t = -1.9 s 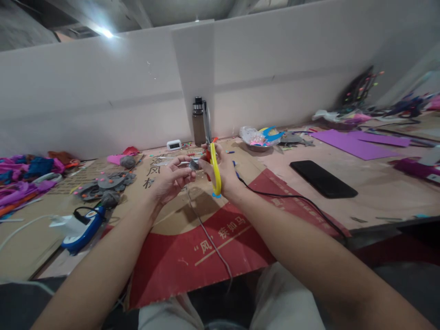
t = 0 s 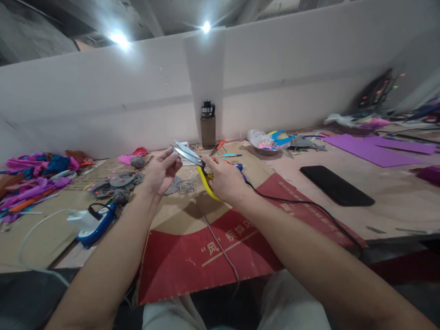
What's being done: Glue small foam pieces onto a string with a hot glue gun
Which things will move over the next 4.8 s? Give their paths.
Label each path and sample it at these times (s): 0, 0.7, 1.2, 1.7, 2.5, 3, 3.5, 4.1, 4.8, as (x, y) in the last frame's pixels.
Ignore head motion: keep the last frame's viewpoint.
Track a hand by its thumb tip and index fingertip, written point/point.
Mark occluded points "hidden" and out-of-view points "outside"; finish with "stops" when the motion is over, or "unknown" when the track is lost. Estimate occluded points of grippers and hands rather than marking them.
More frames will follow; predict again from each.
scissors with yellow and red handles: (201, 165) (204, 161) (200, 166) (207, 164) (220, 158) (234, 153) (215, 157) (223, 156) (216, 156)
small grey yarn pompom: (176, 151) (176, 149) (174, 151) (185, 159) (202, 164) (198, 163) (200, 172) (201, 164) (201, 171)
left hand: (178, 154)/(176, 148) (174, 153)/(177, 148) (173, 153)/(174, 147) (189, 165)/(189, 158) (202, 167)/(201, 170) (198, 165)/(198, 168) (203, 171)/(201, 177) (201, 167)/(199, 170) (203, 172)/(199, 174)

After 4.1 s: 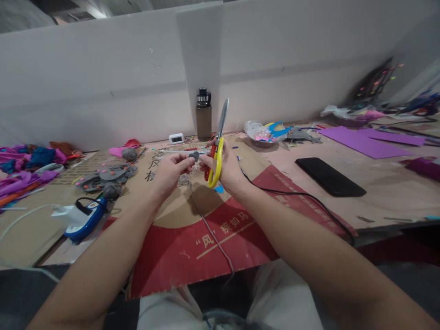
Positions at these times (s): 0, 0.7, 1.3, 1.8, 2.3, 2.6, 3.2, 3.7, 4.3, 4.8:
scissors with yellow and red handles: (218, 148) (211, 147) (222, 142) (213, 146) (202, 152) (195, 158) (202, 152) (195, 157) stops
small grey yarn pompom: (195, 156) (196, 163) (186, 153) (192, 157) (176, 147) (173, 149) (175, 149) (171, 147) (174, 148) (175, 149)
left hand: (196, 159)/(193, 163) (197, 165)/(193, 166) (187, 156)/(184, 158) (192, 160)/(188, 163) (176, 151)/(173, 151) (174, 152)/(170, 152) (175, 152)/(172, 152) (175, 155)/(174, 150) (177, 158)/(173, 156) (178, 156)/(174, 153)
right hand: (201, 156)/(210, 144) (196, 157)/(204, 144) (206, 147)/(215, 139) (199, 155)/(207, 145) (201, 158)/(201, 143) (200, 169)/(194, 149) (195, 159)/(195, 152) (192, 169)/(192, 151) (196, 166)/(195, 150) (195, 166)/(194, 150)

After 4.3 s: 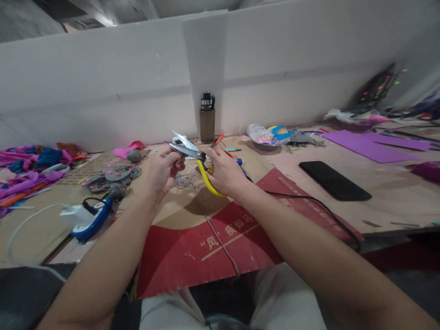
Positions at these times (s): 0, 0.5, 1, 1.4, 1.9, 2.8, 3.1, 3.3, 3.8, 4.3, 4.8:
scissors with yellow and red handles: (201, 159) (201, 159) (200, 161) (200, 162) (212, 151) (219, 153) (205, 155) stops
small grey yarn pompom: (180, 150) (181, 151) (178, 150) (179, 150) (187, 154) (199, 160) (187, 152) stops
left hand: (183, 160)/(179, 158) (184, 157)/(180, 155) (179, 155)/(177, 153) (182, 157)/(182, 149) (189, 156)/(190, 150) (200, 159)/(199, 158) (186, 153)/(185, 149) (185, 152)/(184, 150) (185, 156)/(183, 151) stops
right hand: (201, 168)/(200, 152) (200, 168)/(199, 152) (195, 173)/(196, 155) (195, 173)/(196, 156) (201, 157)/(206, 149) (204, 158)/(207, 150) (205, 164)/(203, 150) (210, 168)/(206, 153) stops

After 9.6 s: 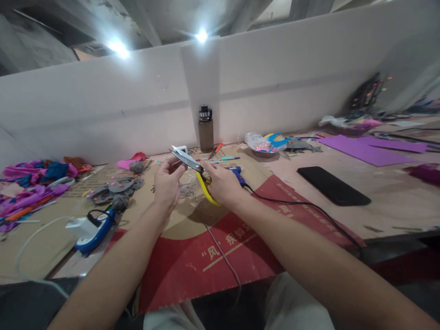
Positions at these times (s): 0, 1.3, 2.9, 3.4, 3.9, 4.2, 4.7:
scissors with yellow and red handles: (199, 170) (217, 161) (259, 163) (261, 176) (266, 179) stops
small grey yarn pompom: (184, 163) (199, 168) hidden hidden hidden hidden hidden
left hand: (188, 165)/(183, 158) (192, 165)/(198, 166) unknown
right hand: (207, 179)/(200, 164) (205, 166)/(211, 156) (262, 170)/(265, 160) (260, 174)/(267, 173) (246, 168)/(244, 163) (228, 183)/(224, 183) (216, 185)/(213, 183)

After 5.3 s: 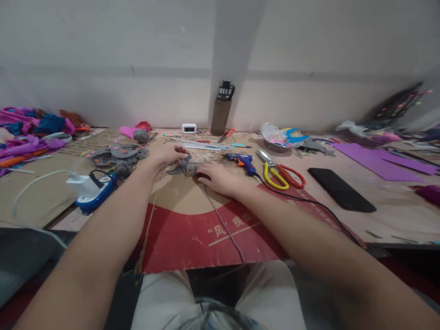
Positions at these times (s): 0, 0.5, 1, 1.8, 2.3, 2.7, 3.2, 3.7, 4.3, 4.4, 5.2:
small grey yarn pompom: (187, 155) (171, 152) (171, 147) (170, 136) (174, 137) (173, 141) hidden hidden (214, 157) (207, 152) (171, 128)
small blue foam piece: (237, 181) (237, 181) (237, 181) (237, 181) (237, 181) (237, 181) (237, 181) (236, 179) (221, 160) (218, 154) (167, 125)
left hand: (187, 157)/(190, 155) (172, 150)/(173, 148) unknown
right hand: (200, 179)/(196, 178) (199, 176)/(192, 168) (226, 148)/(220, 148) (224, 152)/(218, 155) (230, 148)/(225, 150) (232, 151)/(227, 153) (238, 170)/(234, 170) (244, 179)/(237, 178) (224, 159)/(221, 155) (228, 151)/(223, 150) (217, 156)/(218, 165)

